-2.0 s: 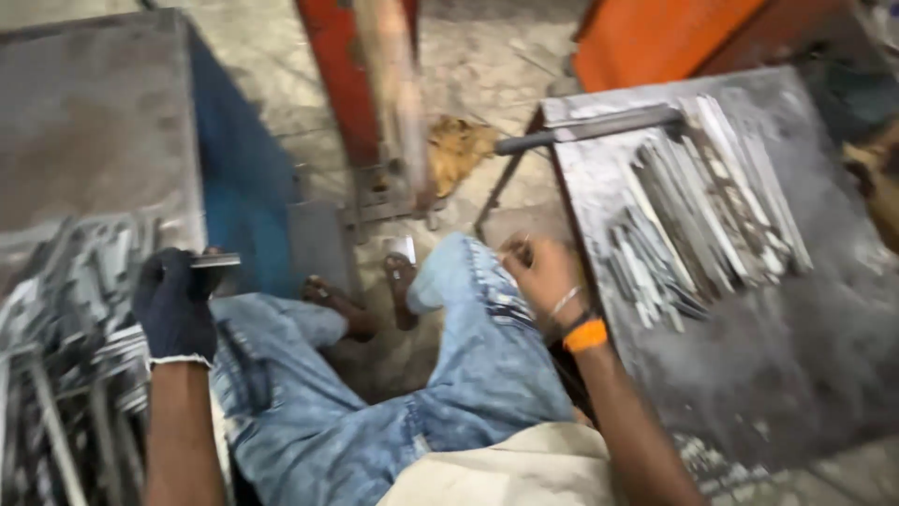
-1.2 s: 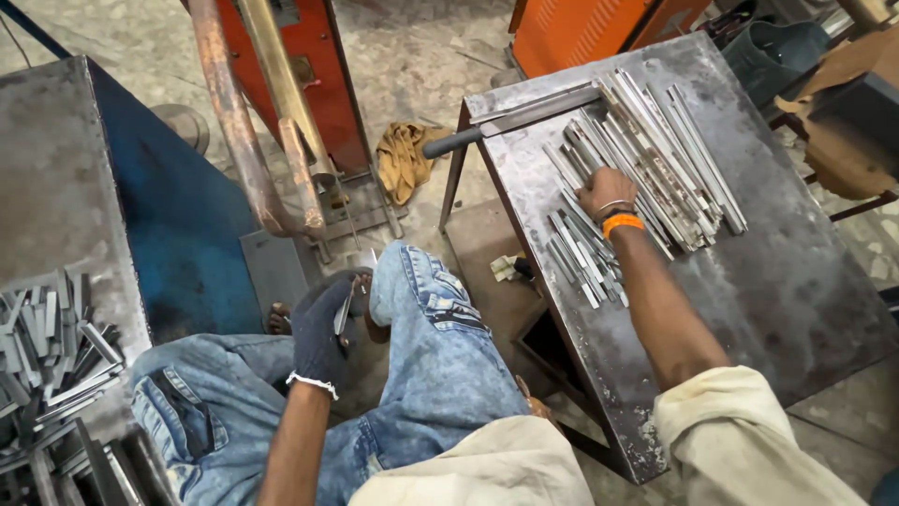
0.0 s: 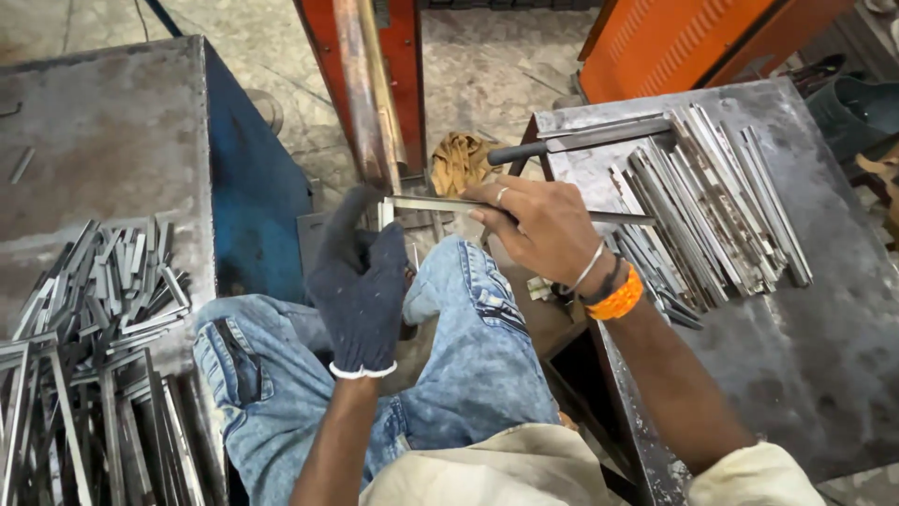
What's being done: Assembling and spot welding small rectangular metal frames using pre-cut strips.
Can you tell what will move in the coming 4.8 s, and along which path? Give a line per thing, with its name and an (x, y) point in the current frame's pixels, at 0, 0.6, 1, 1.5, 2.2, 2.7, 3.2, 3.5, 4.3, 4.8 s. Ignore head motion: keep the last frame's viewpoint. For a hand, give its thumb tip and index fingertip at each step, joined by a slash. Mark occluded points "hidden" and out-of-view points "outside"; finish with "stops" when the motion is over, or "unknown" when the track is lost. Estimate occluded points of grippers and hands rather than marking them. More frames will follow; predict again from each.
short metal strip: (385, 219) (390, 214) (390, 217) (392, 212) (348, 244) (317, 267) (266, 314) (259, 309) (179, 351) (112, 392)
long metal strip: (520, 211) (533, 201) (533, 198) (534, 196) (540, 207) (439, 236) (400, 272) (377, 268) (313, 272) (260, 285)
short metal strip: hidden hidden hidden hidden hidden hidden hidden hidden (524, 222) (417, 237)
left hand: (391, 231)/(370, 195) (392, 219)/(381, 201) (391, 218)/(381, 195) (397, 222)/(356, 182) (409, 230)/(372, 199) (293, 282)/(277, 242) (436, 270)/(434, 256) (449, 260)/(453, 251) (374, 249)/(378, 243) (329, 251)/(331, 243)
right hand: (474, 216)/(466, 199) (476, 213)/(476, 192) (475, 209)/(476, 190) (478, 208)/(476, 184) (484, 219)/(482, 199) (508, 243)/(504, 240) (502, 268)/(498, 265) (610, 204)/(609, 216) (515, 238)/(533, 204) (407, 243)/(411, 215)

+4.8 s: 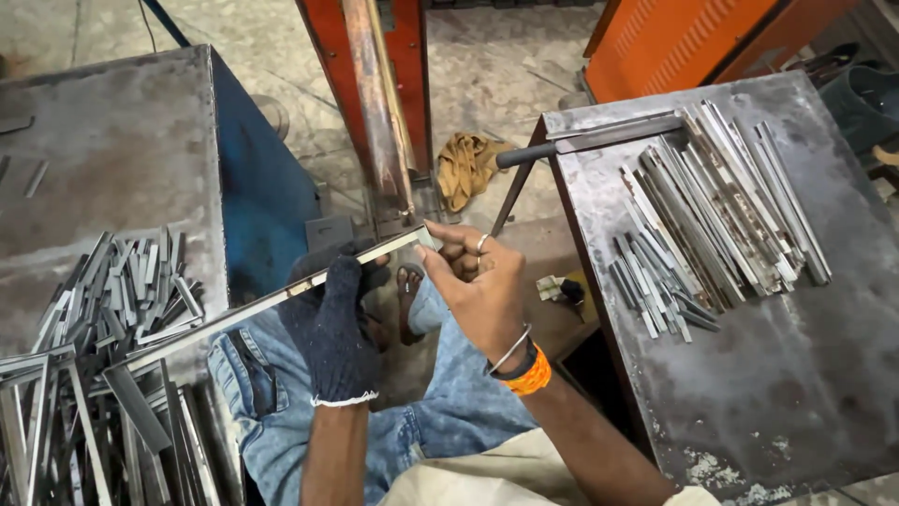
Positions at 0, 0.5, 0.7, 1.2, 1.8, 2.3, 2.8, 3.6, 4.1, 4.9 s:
short metal strip: (136, 408) (121, 377) (134, 381) (153, 396) (333, 391) (426, 389) (426, 390) (475, 504) outside outside
long metal strip: (278, 298) (263, 272) (267, 279) (285, 292) (450, 294) (441, 297) (435, 307) (351, 381) (380, 390) (366, 383)
short metal strip: (433, 247) (415, 222) (415, 228) (426, 242) (514, 265) (504, 262) (498, 277) (324, 220) (371, 221) (361, 218)
long rust-spotted metal strip: hidden hidden hidden hidden hidden hidden (674, 237) (522, 361) (455, 362) (453, 356)
left hand: (346, 263)/(348, 255) (329, 234)/(333, 224) (331, 244)/(332, 234) (348, 260)/(374, 279) (451, 301)/(444, 289) (450, 299)/(441, 290) (446, 311)/(438, 300) (335, 325)/(297, 280) (367, 323)/(346, 279) (355, 316)/(331, 275)
right hand: (422, 253)/(426, 226) (412, 227)/(416, 204) (408, 230)/(412, 205) (422, 244)/(452, 211) (579, 241)/(572, 237) (649, 222)/(662, 222) (651, 217)/(663, 217) (501, 297)/(509, 245) (431, 322)/(433, 266) (427, 317)/(431, 259)

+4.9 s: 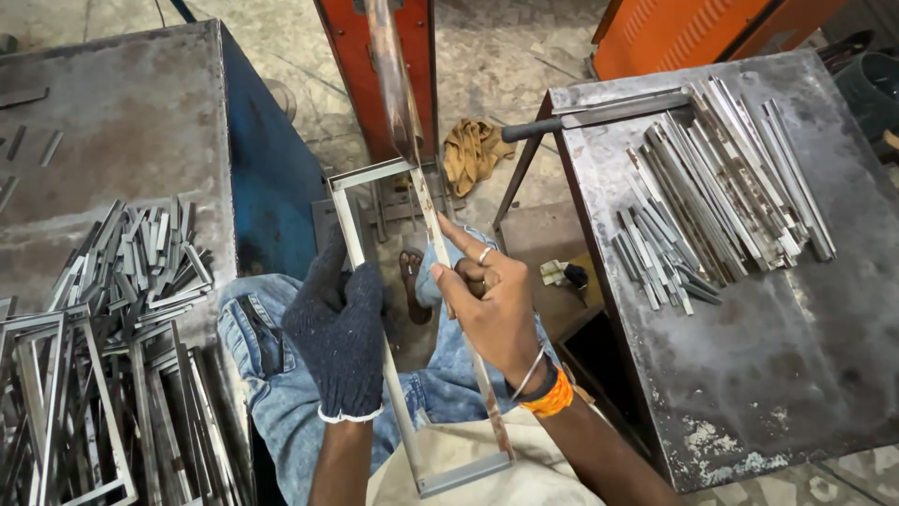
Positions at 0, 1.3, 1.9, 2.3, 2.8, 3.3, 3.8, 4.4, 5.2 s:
short metal strip: (465, 474) (696, 134) (700, 153) (693, 165) (692, 164) (695, 161) (669, 199) (612, 251) (445, 244)
long metal strip: (377, 335) (561, 216) (567, 223) (559, 228) (558, 230) (563, 227) (535, 240) (484, 298) (306, 311)
short metal strip: (371, 173) (420, 199) (422, 199) (420, 201) (419, 201) (420, 198) (412, 200) (364, 263) (140, 297)
long rust-spotted metal strip: (461, 309) (551, 135) (552, 144) (554, 149) (552, 151) (558, 147) (547, 162) (488, 224) (285, 231)
left hand: (366, 269)/(342, 230) (419, 209)/(379, 189) (427, 194)/(413, 174) (426, 196)/(414, 175) (426, 196)/(410, 174) (425, 194)/(415, 178) (395, 194)/(380, 164) (485, 267)/(474, 241) (270, 202)/(305, 205)
right hand: (436, 272)/(440, 216) (486, 174)/(468, 150) (478, 173)/(452, 155) (477, 175)/(449, 152) (476, 178)/(450, 155) (475, 176)/(449, 157) (478, 175)/(450, 152) (424, 226)/(414, 221) (455, 221)/(449, 195)

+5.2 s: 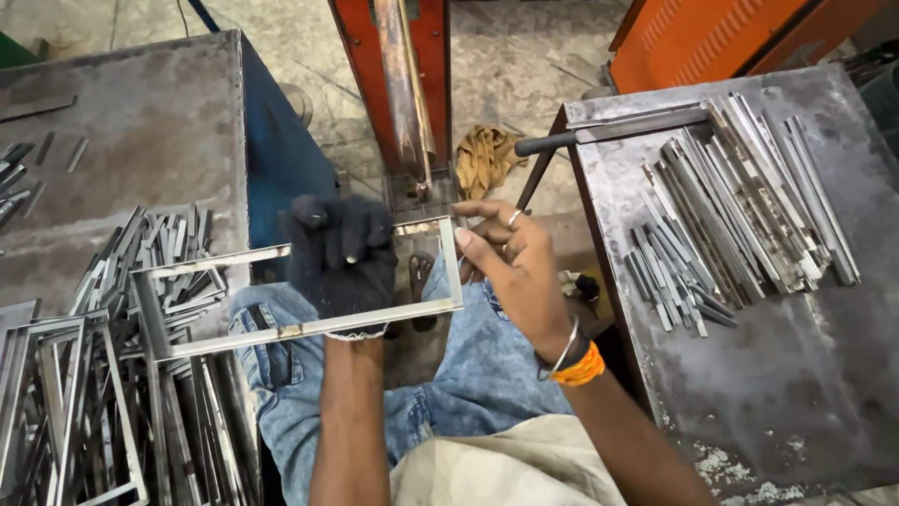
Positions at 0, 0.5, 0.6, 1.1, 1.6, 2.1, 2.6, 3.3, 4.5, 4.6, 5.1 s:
short metal strip: (451, 263) (435, 255) (433, 251) (432, 229) (430, 232) (436, 239) (435, 241) (438, 232) hidden hidden hidden
long metal strip: (312, 329) (296, 325) (295, 323) (288, 302) (292, 302) (294, 314) (295, 317) (303, 293) hidden hidden hidden
short metal strip: (150, 316) (131, 313) (130, 314) (114, 294) (130, 296) (127, 308) (124, 314) (142, 279) hidden hidden hidden
long rust-spotted metal strip: (292, 249) (270, 248) (270, 245) (261, 223) (265, 226) (272, 238) (271, 240) (285, 219) hidden hidden hidden
left hand: (278, 220)/(313, 224) (239, 225)/(300, 247) (239, 221)/(304, 251) (253, 186)/(306, 224) (251, 196)/(304, 232) (258, 195)/(311, 240) (258, 205)/(313, 243) (270, 183)/(320, 223) (237, 422)/(204, 422) (247, 414)/(217, 409) (305, 327)/(287, 310)
right hand: (461, 239)/(456, 212) (426, 245)/(433, 207) (427, 241)/(432, 205) (427, 225)/(431, 186) (428, 225)/(433, 187) (435, 230)/(440, 199) (433, 233)/(439, 209) (439, 226)/(442, 198) (374, 324)/(386, 323) (406, 299)/(417, 299) (531, 160)/(554, 133)

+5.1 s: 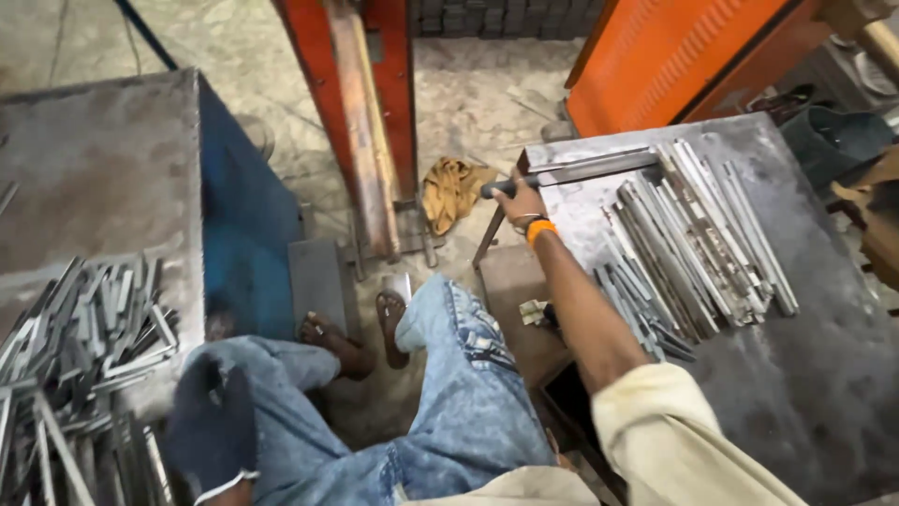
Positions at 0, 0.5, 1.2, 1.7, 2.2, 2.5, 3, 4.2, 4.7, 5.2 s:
flat file with black handle: (570, 173) (606, 196) (415, 276) (408, 290) (408, 313) (413, 368) (414, 326) (488, 246) (549, 179) (518, 134)
left hand: (261, 390)/(240, 371) (397, 304)/(388, 287) (378, 175)/(391, 155) (367, 185)/(368, 158) (364, 152)/(394, 148) (360, 205)/(391, 185) (376, 174)/(401, 168) (324, 148)/(342, 141) (426, 319)/(440, 315) (402, 323)/(417, 319)
right hand: (496, 196)/(517, 169) (557, 235)/(559, 219) (449, 439)/(436, 450) (448, 452)/(430, 456) (415, 326)/(405, 333) (424, 373)/(419, 387) (422, 323)/(409, 347) (481, 253)/(468, 274) (531, 189)/(520, 191) (479, 150)/(475, 143)

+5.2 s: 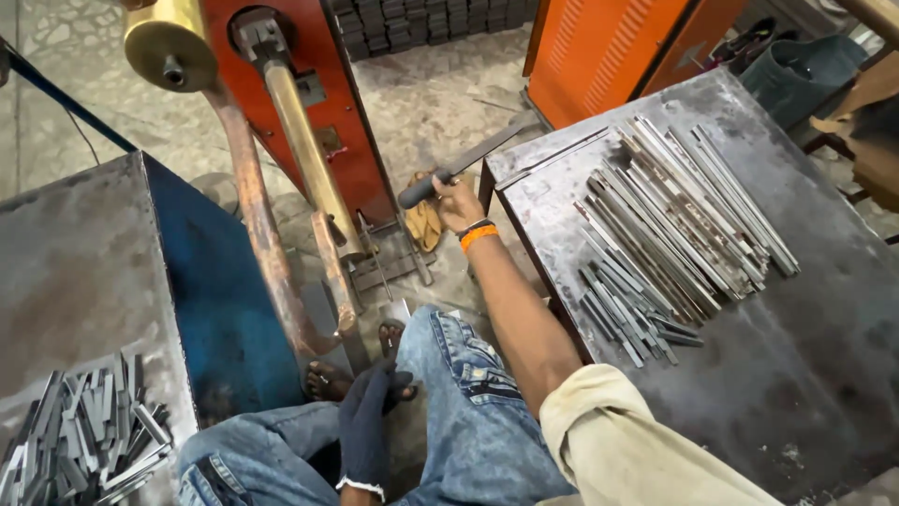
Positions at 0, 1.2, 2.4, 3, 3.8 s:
flat file with black handle: (464, 160) (533, 182) stops
left hand: (376, 376)/(393, 367) (396, 378)/(409, 366) (443, 381)/(457, 369) (461, 387)/(476, 377) (457, 380)/(472, 369)
right hand: (434, 177)/(430, 170) (501, 232)/(499, 231) (597, 246)/(609, 243) (579, 280)/(613, 251) (611, 226)/(614, 217)

